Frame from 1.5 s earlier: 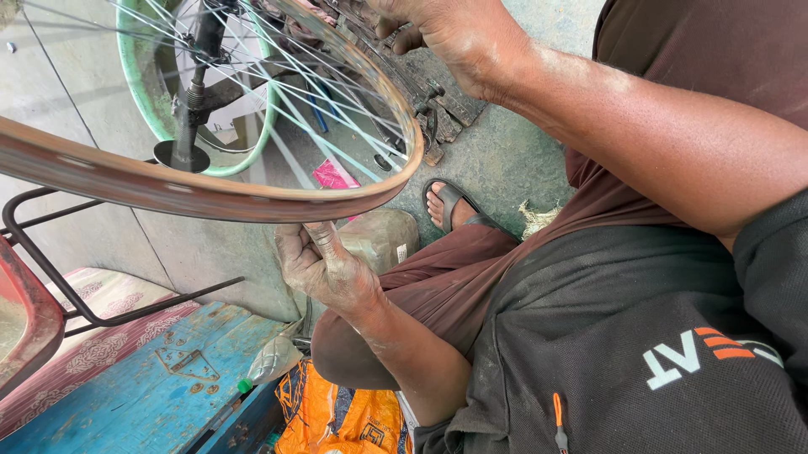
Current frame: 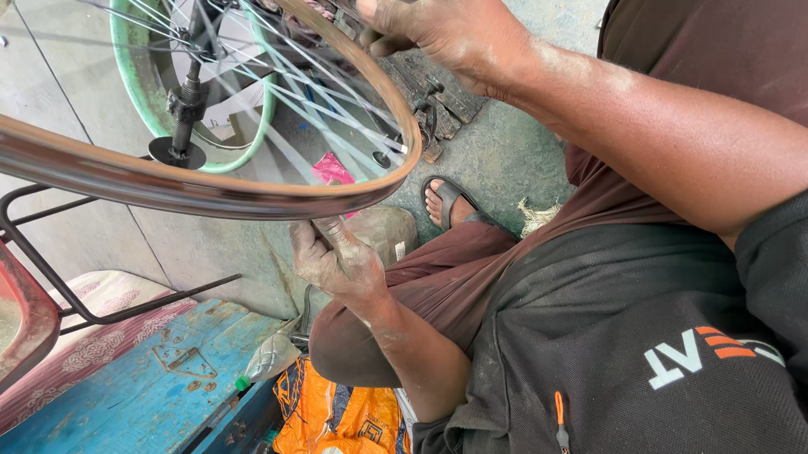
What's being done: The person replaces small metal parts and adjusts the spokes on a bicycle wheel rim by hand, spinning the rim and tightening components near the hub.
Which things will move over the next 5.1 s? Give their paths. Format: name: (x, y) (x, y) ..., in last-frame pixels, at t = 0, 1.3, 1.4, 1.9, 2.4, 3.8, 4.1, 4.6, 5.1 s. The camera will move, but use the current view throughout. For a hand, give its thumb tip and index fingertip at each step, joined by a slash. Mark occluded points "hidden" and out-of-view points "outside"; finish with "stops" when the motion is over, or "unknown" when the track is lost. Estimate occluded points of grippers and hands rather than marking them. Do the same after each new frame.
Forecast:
rusty spoked bicycle wheel: (208, 66) (202, 72) (203, 69) (195, 75) (198, 95) (200, 132) (204, 134) (198, 128) (191, 137)
round metal spoke wrench: hidden (367, 23) (367, 22) (365, 27) (364, 34) (376, 130) (374, 134) (372, 139) (371, 156)
left hand: (320, 204)/(330, 203) (399, 193)/(383, 188) (383, 204)/(363, 196) (323, 215)/(325, 201) (320, 110)/(314, 88) (326, 148)/(341, 119) (337, 136)/(370, 121) (367, 146)/(363, 129) (376, 158)/(372, 142)
right hand: (370, 9)/(365, 21) (366, 7)/(366, 20) (368, 8)/(368, 21) (366, 10)/(372, 26) (362, 15)/(367, 29) (378, 132)/(369, 117) (380, 136)/(367, 120) (373, 127)/(379, 116) (354, 98)/(358, 84)

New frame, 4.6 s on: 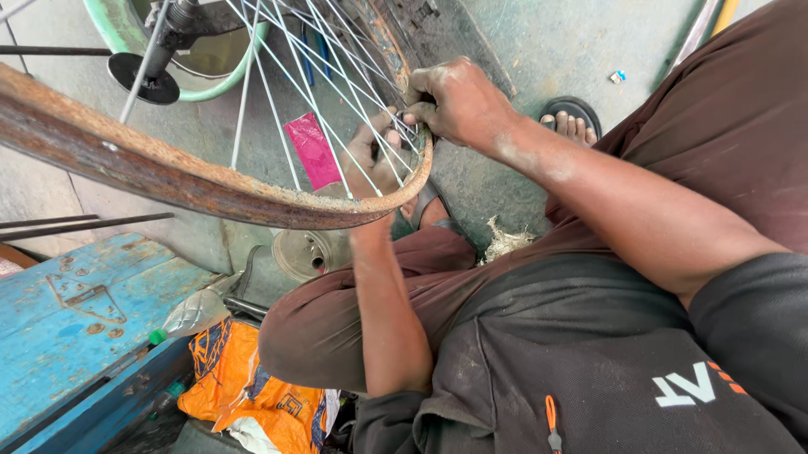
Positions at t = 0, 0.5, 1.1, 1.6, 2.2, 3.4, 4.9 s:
rusty spoked bicycle wheel: (208, 53) (201, 62) (204, 58) (214, 60) (216, 64) (238, 104) (237, 63)
round metal spoke wrench: (403, 125) (401, 143) (403, 133) (391, 163) (411, 153) (303, 243) (126, 239)
left hand: (396, 131)/(394, 111) (407, 147)/(404, 129) (400, 127)/(385, 116) (399, 158)/(390, 140) (408, 166)/(404, 133) (251, 232)/(274, 197) (161, 180)/(137, 169)
right hand: (408, 113)/(417, 102) (413, 80)/(420, 67) (441, 149)/(429, 120) (446, 138)/(427, 125) (448, 140)/(432, 129) (452, 100)/(448, 61) (466, 96)/(472, 58)

